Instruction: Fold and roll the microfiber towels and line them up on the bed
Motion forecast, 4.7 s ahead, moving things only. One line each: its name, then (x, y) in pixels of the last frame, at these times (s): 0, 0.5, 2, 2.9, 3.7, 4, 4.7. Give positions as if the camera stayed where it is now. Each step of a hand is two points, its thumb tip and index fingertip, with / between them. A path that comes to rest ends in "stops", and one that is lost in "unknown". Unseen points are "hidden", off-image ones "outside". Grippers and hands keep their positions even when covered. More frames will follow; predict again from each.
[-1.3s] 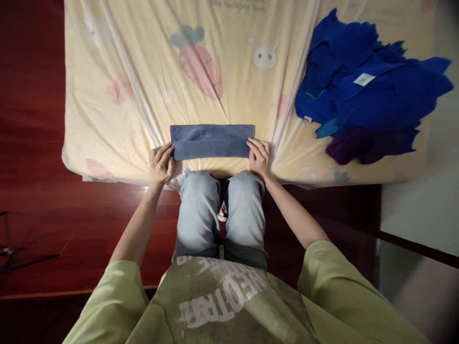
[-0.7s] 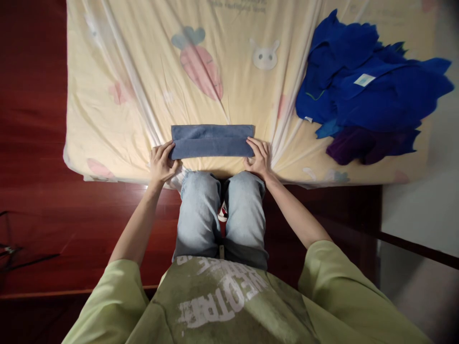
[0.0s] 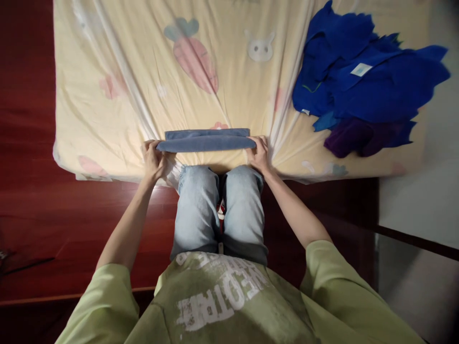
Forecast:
gray-blue microfiber towel: (207, 141) (207, 133) (155, 118) (63, 117) (45, 126) stops
left hand: (167, 150)/(163, 141) (165, 134)/(163, 123) (137, 152)/(142, 143) (94, 160)/(90, 150) (205, 248)/(210, 234) (211, 252)/(223, 245) (216, 240)/(231, 243)
right hand: (246, 145)/(244, 137) (245, 131)/(243, 131) (199, 101)/(193, 96) unknown

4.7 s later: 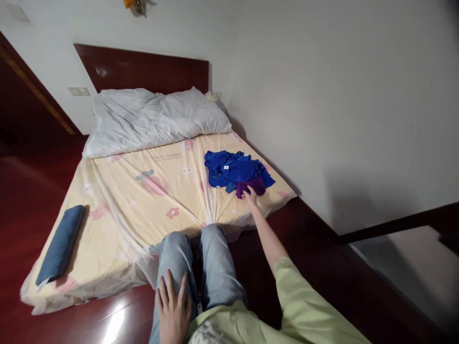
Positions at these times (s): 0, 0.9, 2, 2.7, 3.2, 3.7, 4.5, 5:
royal blue microfiber towel: (237, 170) (240, 173) (201, 241) (220, 271) (228, 264) (229, 256) (196, 258) (217, 257)
left hand: (183, 295)/(185, 275) (190, 302)/(186, 280) (216, 279)/(221, 265) (165, 268)/(175, 253) (171, 268)/(181, 263) (161, 269)/(167, 259) (116, 287)/(126, 283) (195, 252)/(203, 243)
right hand: (243, 190)/(246, 184) (246, 183)/(246, 179) (221, 267)/(217, 260) (235, 263)/(240, 263) (250, 251)/(253, 250) unknown

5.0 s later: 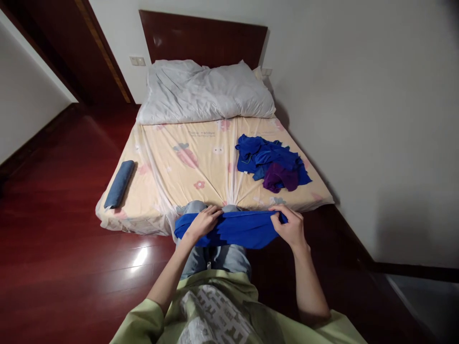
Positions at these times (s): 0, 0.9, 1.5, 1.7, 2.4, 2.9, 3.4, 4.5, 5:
royal blue microfiber towel: (233, 229) (205, 217) (188, 185) (188, 188) (189, 194) (184, 145) (194, 184) (193, 193) (195, 193)
left hand: (215, 218)/(223, 214) (125, 194)/(125, 193) (83, 175)/(86, 172) (78, 179)/(84, 173) (90, 166)/(92, 165) (104, 153)/(107, 150) (138, 207)/(142, 205) (151, 174)/(149, 170) (150, 170)/(147, 169)
right hand: (278, 213)/(269, 212) (279, 204)/(274, 202) (283, 177)/(276, 174) (284, 180)/(277, 179) (264, 164)/(268, 164) (253, 151)/(254, 150) (243, 195)/(243, 198) unknown

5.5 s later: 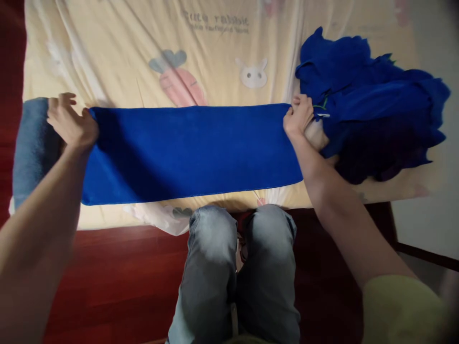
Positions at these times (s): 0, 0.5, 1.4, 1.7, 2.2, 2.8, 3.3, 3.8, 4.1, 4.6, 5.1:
royal blue microfiber towel: (195, 153) (199, 151) (207, 151) (209, 148) (201, 149) (194, 156) (194, 156) (194, 156) (194, 156) (193, 154) (188, 156)
left hand: (88, 108)/(75, 98) (123, 121)/(105, 106) (140, 121)/(134, 116) (202, 176)/(199, 154) (125, 194)/(102, 178) (177, 291)/(186, 267) (191, 273)/(194, 261) unknown
right hand: (288, 109)/(289, 98) (270, 113)/(276, 101) (259, 121)/(268, 105) (194, 178)/(190, 153) (291, 177)/(296, 159) (266, 276)/(272, 250) (271, 274)/(279, 252) (267, 261)/(276, 240) stops

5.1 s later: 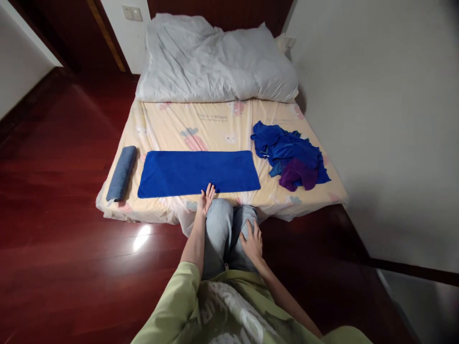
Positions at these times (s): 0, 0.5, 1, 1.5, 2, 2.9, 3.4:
royal blue microfiber towel: (199, 173) (198, 172) (201, 175) (202, 174) (202, 172) (188, 126) (196, 131)
left hand: (205, 186)/(208, 182) (205, 189)/(210, 185) (204, 191)/(210, 186) (206, 193)/(210, 187) (207, 189)/(210, 195) (101, 86)/(103, 92) (107, 43)/(109, 67)
right hand: (243, 231)/(247, 220) (236, 190)/(233, 188) (201, 153)/(203, 153) (202, 145)/(201, 144) (201, 148)/(201, 147) (238, 83)/(241, 81) (275, 85)/(280, 82)

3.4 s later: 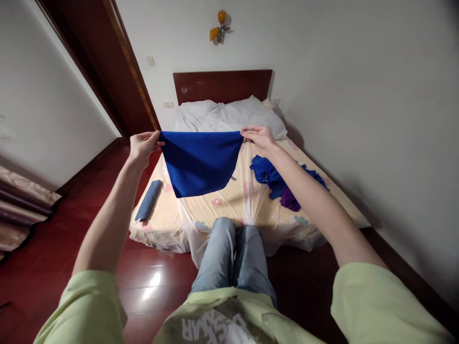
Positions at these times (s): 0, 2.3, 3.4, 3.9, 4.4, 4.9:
royal blue microfiber towel: (201, 161) (211, 195) (210, 201) (210, 198) (210, 196) (212, 201)
left hand: (162, 129)/(161, 136) (192, 218)/(190, 221) (191, 182)/(191, 181) stops
right hand: (237, 133)/(241, 131) (232, 208)/(235, 210) unknown

